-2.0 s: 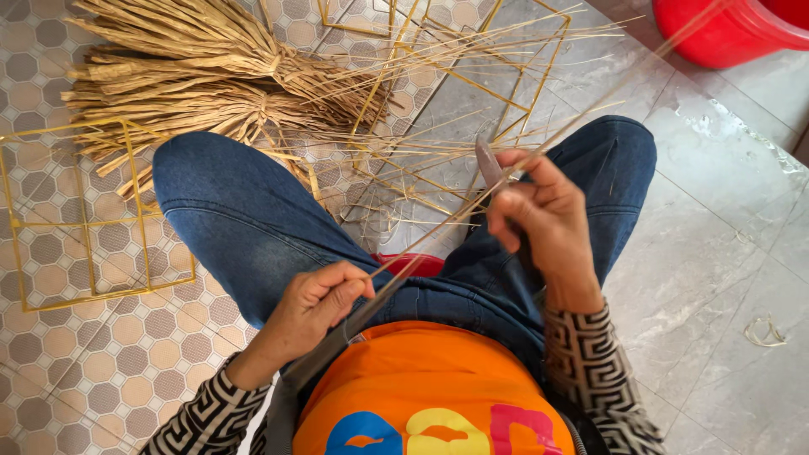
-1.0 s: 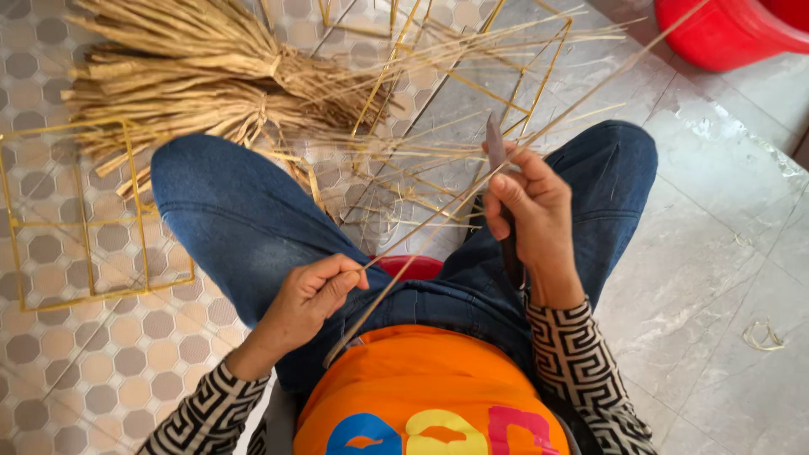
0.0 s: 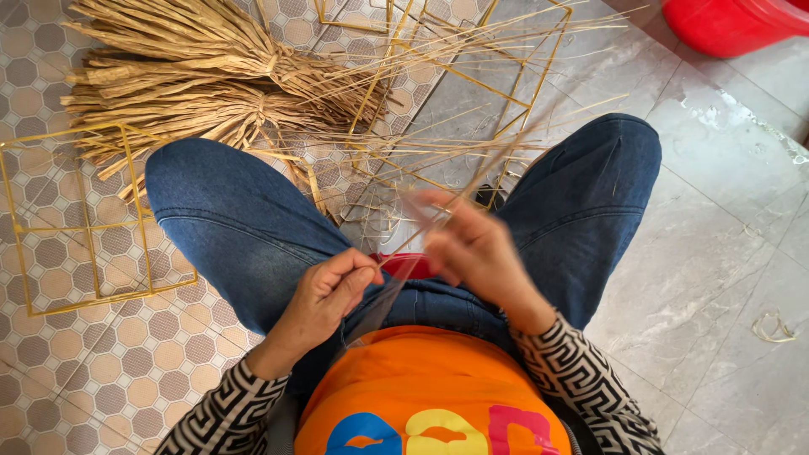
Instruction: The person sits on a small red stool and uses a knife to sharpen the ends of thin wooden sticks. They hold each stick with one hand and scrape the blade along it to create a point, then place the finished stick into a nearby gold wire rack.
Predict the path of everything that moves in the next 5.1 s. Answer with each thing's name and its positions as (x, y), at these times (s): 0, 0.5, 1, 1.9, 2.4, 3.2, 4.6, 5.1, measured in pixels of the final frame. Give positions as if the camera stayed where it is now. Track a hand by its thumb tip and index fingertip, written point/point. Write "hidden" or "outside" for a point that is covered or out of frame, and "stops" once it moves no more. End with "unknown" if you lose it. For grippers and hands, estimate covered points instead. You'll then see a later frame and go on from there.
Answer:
small knife with dark handle: (445, 243) (497, 200) (498, 200) (478, 229) (477, 242) (475, 220) (502, 260) (473, 251)
long thin wooden stick: (499, 158) (506, 144) (525, 132) (557, 126) (566, 134) (526, 121) (472, 102) (558, 122)
left hand: (366, 273)/(374, 287) (362, 275)/(366, 288) (365, 273)/(371, 284) (452, 210)/(462, 214) (458, 225)/(458, 230) (444, 212)/(447, 218) (413, 199)/(419, 188) (454, 226)/(460, 223)
right hand: (460, 205)/(450, 180) (487, 178)/(485, 144) (495, 176)/(495, 141) (468, 222)/(468, 173) (469, 234)/(473, 195) (457, 223)/(497, 169) (491, 257)/(478, 241) (469, 249)/(468, 189)

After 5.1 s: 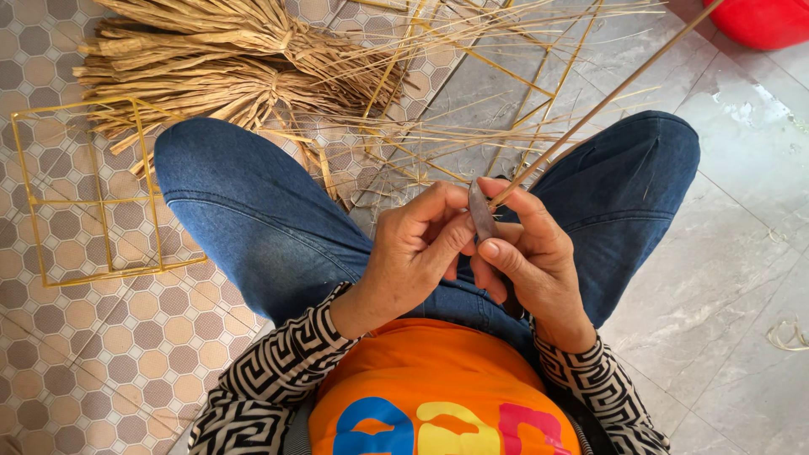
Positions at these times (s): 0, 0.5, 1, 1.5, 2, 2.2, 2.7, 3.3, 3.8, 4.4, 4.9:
small knife with dark handle: (490, 245) (491, 249) (504, 242) (497, 244) (527, 239) (505, 247) (490, 249) (547, 232) (526, 222) (485, 225) (493, 183)
long thin wooden stick: (592, 114) (600, 119) (608, 115) (605, 116) (621, 114) (634, 119) (617, 112) (629, 133) (591, 140) (542, 141) (545, 79)
left hand: (472, 219)/(479, 216) (474, 232)/(480, 232) (478, 237)/(491, 229) (472, 240)/(483, 236) (465, 237)/(475, 234) (467, 237)/(473, 231) (469, 227)/(489, 214) (460, 248)/(460, 260) (439, 251)/(439, 268) (423, 222)/(436, 224) (432, 171)/(442, 170)
right hand: (486, 244)/(488, 181) (487, 250)/(491, 201) (499, 233)/(488, 213) (491, 237)/(497, 193) (522, 235)/(522, 165) (501, 241)/(496, 189) (489, 241)/(483, 204) (554, 215)/(553, 164) (523, 205)/(506, 194) (473, 213)/(464, 178) (476, 164)/(459, 135)

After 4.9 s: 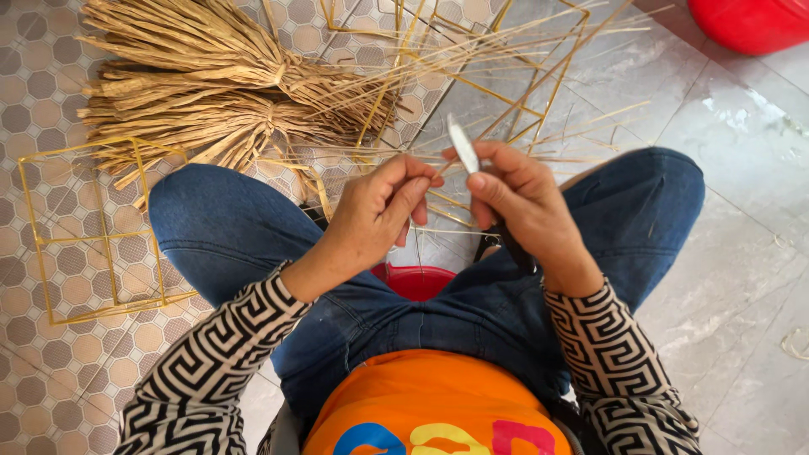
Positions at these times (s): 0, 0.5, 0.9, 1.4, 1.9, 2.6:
small knife with dark handle: (485, 192) (481, 195) (543, 157) (485, 187) (462, 204) (442, 215)
long thin wooden stick: (531, 88) (500, 81) (489, 147) (472, 115) (506, 88) (515, 93)
left hand: (424, 183)/(434, 181) (425, 183)/(434, 179) (381, 239)/(385, 233) (394, 209)/(408, 192) (417, 203)/(424, 186) (414, 205)/(413, 196)
right hand: (467, 174)/(450, 146) (468, 171)/(454, 129) (555, 123)/(557, 70) (475, 161)/(473, 107) (450, 189)/(439, 146) (425, 208)/(413, 182)

